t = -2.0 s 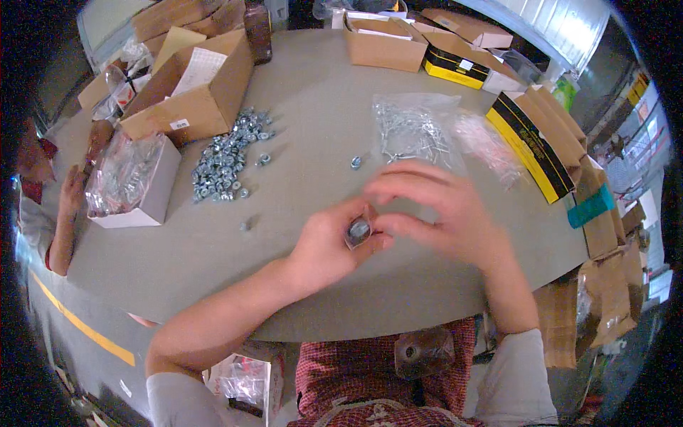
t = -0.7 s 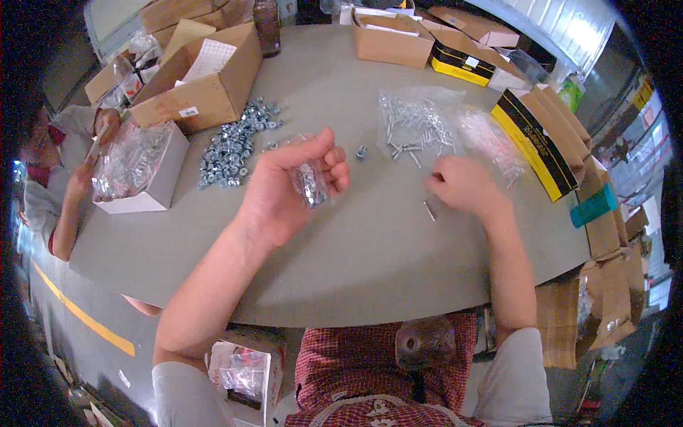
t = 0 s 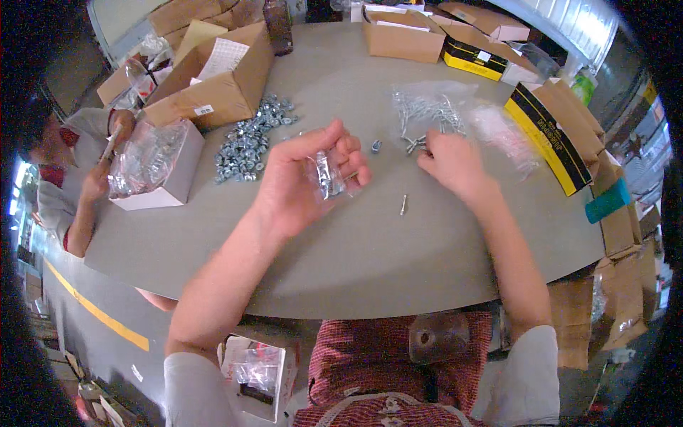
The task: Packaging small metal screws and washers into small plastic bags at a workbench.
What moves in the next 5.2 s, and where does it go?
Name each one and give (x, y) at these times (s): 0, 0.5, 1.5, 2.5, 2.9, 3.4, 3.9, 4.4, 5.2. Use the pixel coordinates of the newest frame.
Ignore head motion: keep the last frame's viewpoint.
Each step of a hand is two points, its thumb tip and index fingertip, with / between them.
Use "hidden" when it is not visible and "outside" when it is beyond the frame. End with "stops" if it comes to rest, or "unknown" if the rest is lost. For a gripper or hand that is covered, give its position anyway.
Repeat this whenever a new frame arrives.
small clear zip bag: (329, 176) (325, 175) (366, 194) (372, 203) (377, 202) (510, 230) hidden hidden hidden
small clear zip bag: hidden hidden hidden hidden hidden hidden hidden (430, 181) (383, 177)
few silver screws: (417, 143) (405, 184) (401, 180) hidden hidden hidden hidden hidden hidden
left hand: (331, 122)/(335, 140) (326, 124)/(330, 139) (389, 211)/(374, 205) (373, 182)/(372, 185) (364, 183)/(361, 181) (377, 195)/(372, 198) (379, 196)/(377, 194) (397, 195)/(390, 183) (368, 187)/(369, 162)
right hand: (426, 156)/(436, 153) (405, 190)/(408, 178) (405, 189)/(405, 177) (392, 188)/(393, 178) (389, 194)/(394, 186) (532, 238)/(527, 236) (521, 181)/(528, 180) (453, 204)/(458, 196) (414, 193)/(411, 189)

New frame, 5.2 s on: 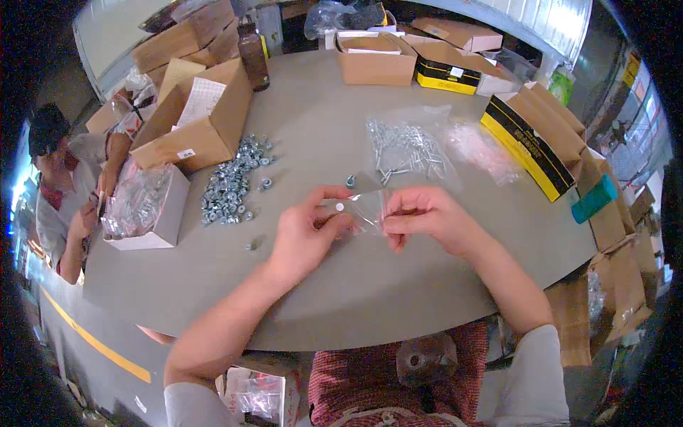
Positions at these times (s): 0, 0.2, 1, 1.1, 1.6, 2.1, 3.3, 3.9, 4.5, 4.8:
small clear zip bag: (360, 212) (361, 215) (365, 238) (365, 242) (358, 231) (365, 236) (354, 232) (347, 198) (376, 251) (392, 268)
silver flange nut: (350, 180) (350, 180) (350, 180) (350, 180) (350, 180) (350, 180) (350, 180) (350, 180) (350, 180) (327, 181)
left hand: (346, 223)/(346, 198) (327, 210)/(327, 189) (367, 240)/(368, 243) (368, 242)/(369, 245) (357, 237)/(351, 240) (355, 235)/(353, 235) (344, 229)/(346, 237) (322, 189)/(322, 191) (369, 251)/(366, 238) (386, 272)/(387, 256)
right hand: (389, 226)/(387, 222) (384, 230)/(394, 237) (356, 261)/(369, 247) (353, 262)/(369, 246) (355, 255)/(366, 234) (372, 231)/(369, 231) (386, 254)/(374, 243) (399, 238)/(376, 214) (360, 185)/(352, 173) (338, 191)/(330, 181)

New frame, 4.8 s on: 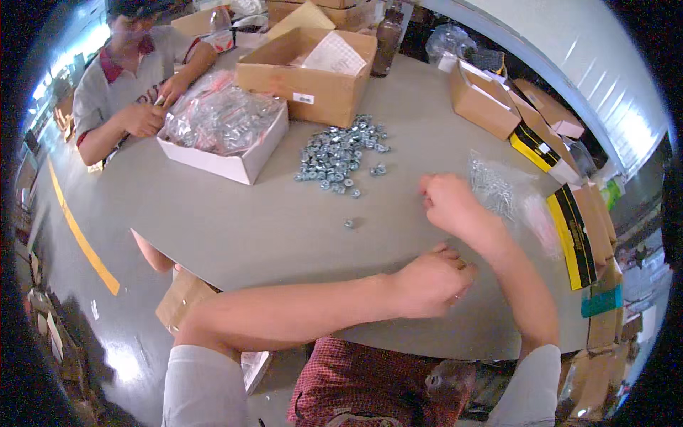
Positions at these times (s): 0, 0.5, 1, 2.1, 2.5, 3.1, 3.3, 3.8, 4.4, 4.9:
small clear zip bag: (459, 292) (459, 300) (460, 307) (443, 258) (445, 263) (445, 263) (446, 263) (443, 256) (445, 259) (459, 251)
few silver flange nuts: hidden (352, 199) (380, 227) hidden hidden hidden hidden hidden hidden hidden
few silver screws: hidden hidden hidden (477, 211) (481, 227) (470, 218) (471, 218) (473, 221) hidden hidden
left hand: (451, 295)/(460, 281) (455, 299)/(467, 279) (459, 311)/(468, 301) (461, 275)/(449, 268) (460, 279)/(449, 272) (461, 277)/(450, 270) (462, 278)/(451, 270) (460, 272)/(449, 266) (463, 276)/(457, 261) (451, 231)/(448, 231)
right hand: (430, 206)/(425, 194) (369, 216)/(339, 191) (383, 239)/(376, 230) (492, 222)/(484, 202) (485, 234)/(487, 232) (476, 230)/(477, 214) (472, 229)/(470, 210) (472, 232)/(476, 210) (469, 266)/(466, 258) (471, 243)/(473, 239)

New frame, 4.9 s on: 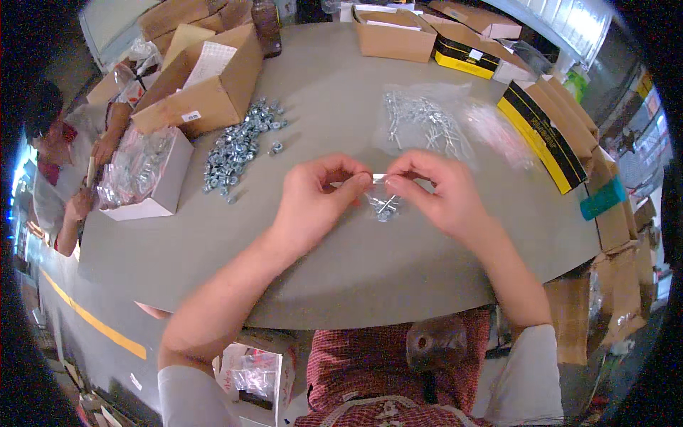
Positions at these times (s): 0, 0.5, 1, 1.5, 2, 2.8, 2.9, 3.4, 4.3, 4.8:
small clear zip bag: (382, 199) (379, 212) (388, 231) (416, 265) hidden hidden hidden hidden hidden hidden
small clear zip bag: hidden hidden hidden hidden hidden (500, 177) (467, 182) (378, 219) (377, 210) (383, 228)
left hand: (364, 180)/(364, 181) (367, 193)/(364, 192) (383, 220)/(378, 220) (391, 238)/(385, 241) (385, 217)/(383, 214) (380, 212)/(376, 207) (394, 214)/(390, 207) (375, 206)/(375, 206) (379, 211)/(375, 219) (376, 206)/(373, 219)
right hand: (391, 185)/(395, 179) (384, 200)/(386, 198) (398, 235)/(402, 225) (448, 272)/(453, 265) (569, 251)/(568, 242) (509, 185)/(509, 188) (480, 191)/(483, 191) (392, 198)/(391, 193) (373, 231)/(391, 233) (385, 212)/(397, 212)

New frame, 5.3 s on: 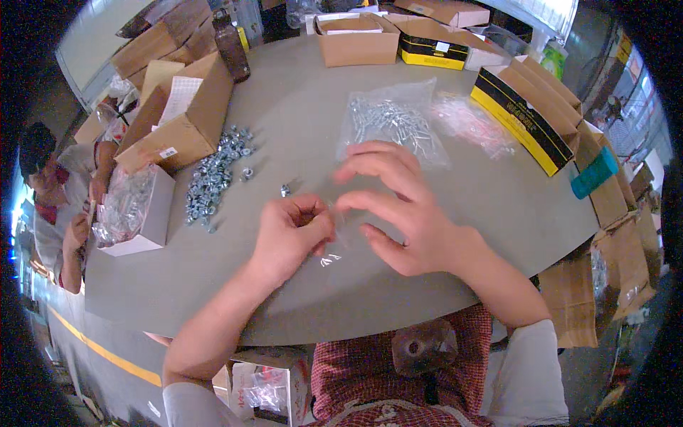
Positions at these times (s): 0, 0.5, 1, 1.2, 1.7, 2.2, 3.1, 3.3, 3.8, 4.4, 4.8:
small clear zip bag: (332, 240) (341, 218) (313, 188) (328, 158) (334, 223) (344, 226) (347, 229) (356, 228) (351, 231) (357, 224) (369, 233)
few silver screws: hidden hidden hidden hidden (373, 151) (379, 166) (428, 210) (391, 200) hidden hidden hidden
left hand: (331, 221)/(333, 229) (328, 200)/(334, 208) (286, 170)/(287, 173) (295, 168)/(282, 154) (356, 236)/(341, 211) (365, 239)/(353, 218) (361, 240)/(354, 226) (374, 244)/(364, 228) (373, 241)/(360, 230) (372, 237)/(364, 226) (382, 244)/(372, 233)
right hand: (375, 228)/(351, 211) (365, 230)/(365, 226) (372, 230)/(347, 206) (378, 217)/(357, 186) (379, 156)/(372, 142) (394, 198)/(381, 172) (425, 207)/(437, 204) (387, 212)/(392, 205) (403, 188)/(413, 178) (319, 182)/(310, 159) (262, 155)/(252, 134)

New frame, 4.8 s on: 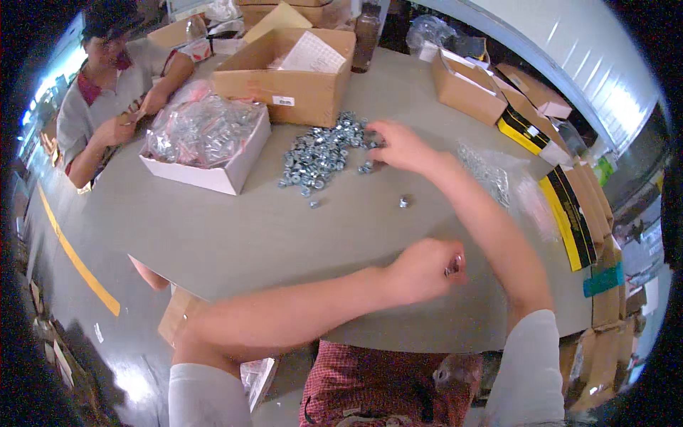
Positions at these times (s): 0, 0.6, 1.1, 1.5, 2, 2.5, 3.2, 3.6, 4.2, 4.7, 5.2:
small clear zip bag: (454, 266) (456, 270) (451, 265) (442, 240) (443, 242) (447, 252) (443, 248) (442, 254) (449, 267) (440, 271) (448, 256)
few silver flange nuts: (375, 141) (408, 172) (407, 183) (454, 236) hidden hidden hidden hidden hidden hidden hidden
left hand: (461, 279)/(455, 267) (462, 285)/(456, 273) (463, 280)/(455, 269) (461, 261)/(455, 253) (455, 257)/(449, 248) (444, 230)/(441, 233) (444, 220)/(440, 226) (447, 227)/(443, 232) (453, 237)/(450, 242) (447, 248)/(444, 249) (445, 231)/(445, 236)
right hand: (370, 154)/(366, 129) (421, 186)/(398, 168) (411, 195)/(403, 184) (470, 240)/(459, 226) (464, 248)/(466, 242) (465, 240)/(466, 232) (464, 236)/(461, 242) (453, 236)/(456, 233) (469, 258)/(472, 251) (457, 261)/(458, 258) (482, 268)/(468, 266)

